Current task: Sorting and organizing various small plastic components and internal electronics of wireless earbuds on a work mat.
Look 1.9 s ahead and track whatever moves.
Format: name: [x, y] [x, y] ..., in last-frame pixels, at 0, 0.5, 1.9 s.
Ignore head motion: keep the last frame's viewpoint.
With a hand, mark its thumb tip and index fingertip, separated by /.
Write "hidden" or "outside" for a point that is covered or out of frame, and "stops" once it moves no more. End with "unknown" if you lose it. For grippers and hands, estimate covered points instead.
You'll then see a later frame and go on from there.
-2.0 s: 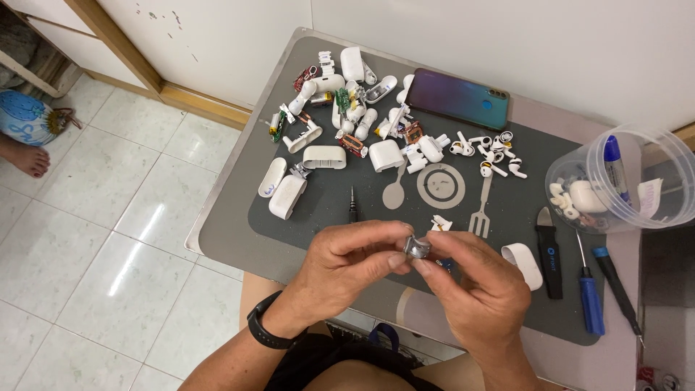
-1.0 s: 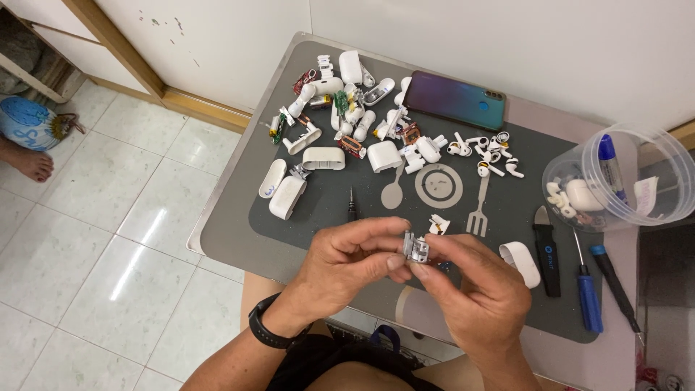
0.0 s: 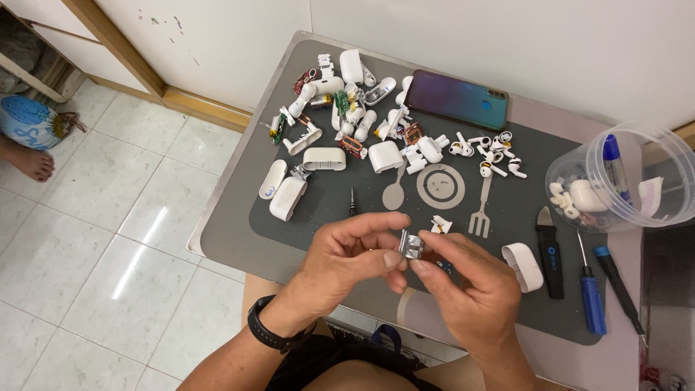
left hand: [393, 259]/[407, 221] [396, 237]/[403, 251] [398, 258]/[405, 226]
right hand: [415, 270]/[421, 235] [432, 252]/[412, 233] [408, 275]/[422, 238]

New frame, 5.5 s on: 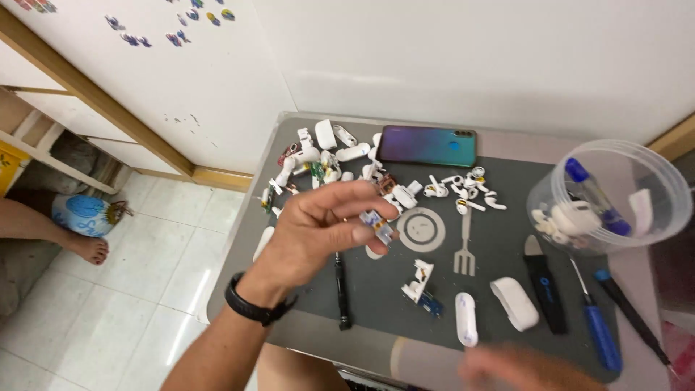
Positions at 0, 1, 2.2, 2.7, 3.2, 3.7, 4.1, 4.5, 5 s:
small metal part with yellow tape: [378, 226] [414, 331] [322, 178] [338, 177] [352, 175] stops
silver metal hinge: [301, 250] [301, 250] hidden hidden hidden [302, 231] [285, 254] [291, 256] [307, 274]
left hand: [367, 235]/[375, 189] [415, 356]/[419, 306] [316, 201]/[317, 187] [349, 171]/[344, 176] [306, 256]/[299, 250] [300, 244]/[300, 226] [266, 254]/[285, 242] [273, 253]/[295, 241] [294, 271]/[309, 263]

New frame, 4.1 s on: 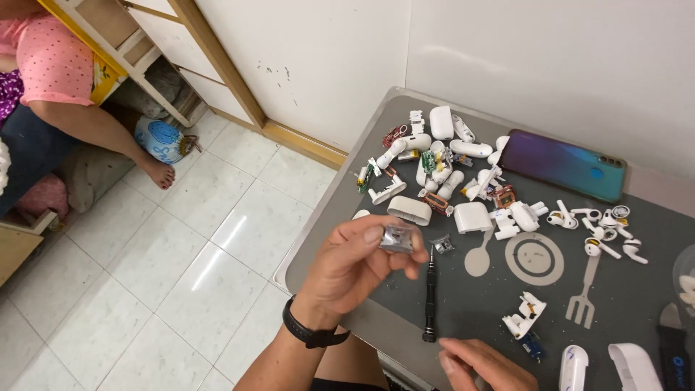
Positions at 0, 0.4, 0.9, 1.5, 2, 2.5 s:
silver metal hinge: [397, 238] [403, 242] [420, 268] [461, 292] [463, 292] [467, 299]
left hand: [376, 231]/[401, 225] [384, 233]/[410, 226] [405, 259]/[424, 255] [438, 297]/[453, 283] [437, 284]/[459, 277] [440, 287]/[463, 284]
right hand: [447, 364]/[443, 347] [447, 363]/[442, 343] [463, 346]/[476, 312] [469, 311]/[473, 300] [464, 317]/[467, 304] [465, 323]/[469, 313]

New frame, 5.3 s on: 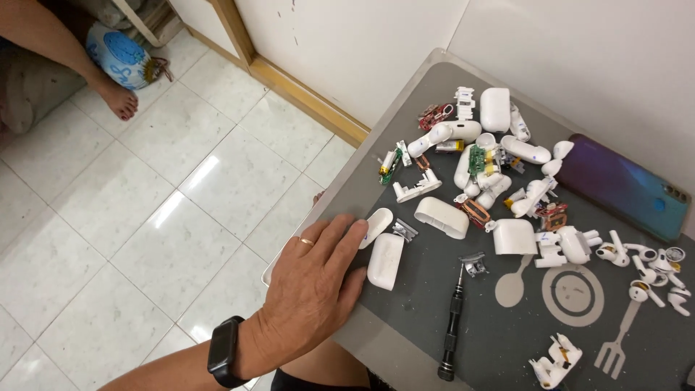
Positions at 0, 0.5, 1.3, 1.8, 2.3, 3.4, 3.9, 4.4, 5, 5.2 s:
white earbud case lid shell: [386, 261] [386, 261] [401, 261] [395, 267] [386, 270] [419, 283] stops
white oval lid insert: [375, 227] [379, 229] [399, 242] [385, 245] [376, 252] [391, 251] [390, 261] [390, 261] [390, 261] hidden
left hand: [358, 273]/[366, 223] [360, 256]/[363, 219] [388, 289]/[388, 251] [378, 290]/[380, 258] [360, 288]/[364, 247] [382, 306]/[395, 266] [384, 258]/[383, 227] [422, 233]/[448, 203] [448, 224]/[460, 207] [445, 220]/[461, 203]

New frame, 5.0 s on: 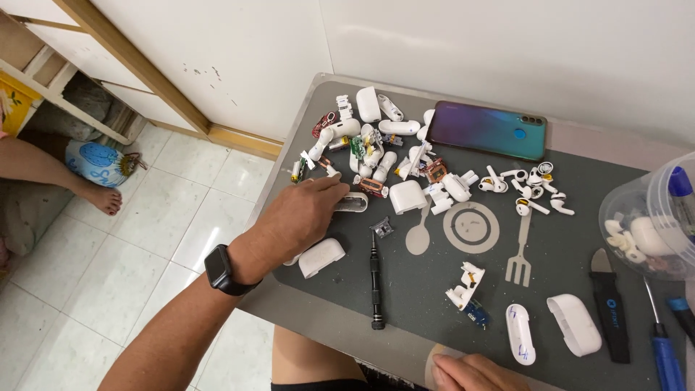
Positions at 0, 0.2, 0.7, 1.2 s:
left hand: [334, 205]/[344, 190] [330, 203]/[339, 185] [323, 196]/[336, 183] [316, 213]/[339, 199]
right hand: [445, 370]/[440, 360] [444, 371]/[440, 359] [445, 372]/[440, 358] [427, 372]/[425, 369]

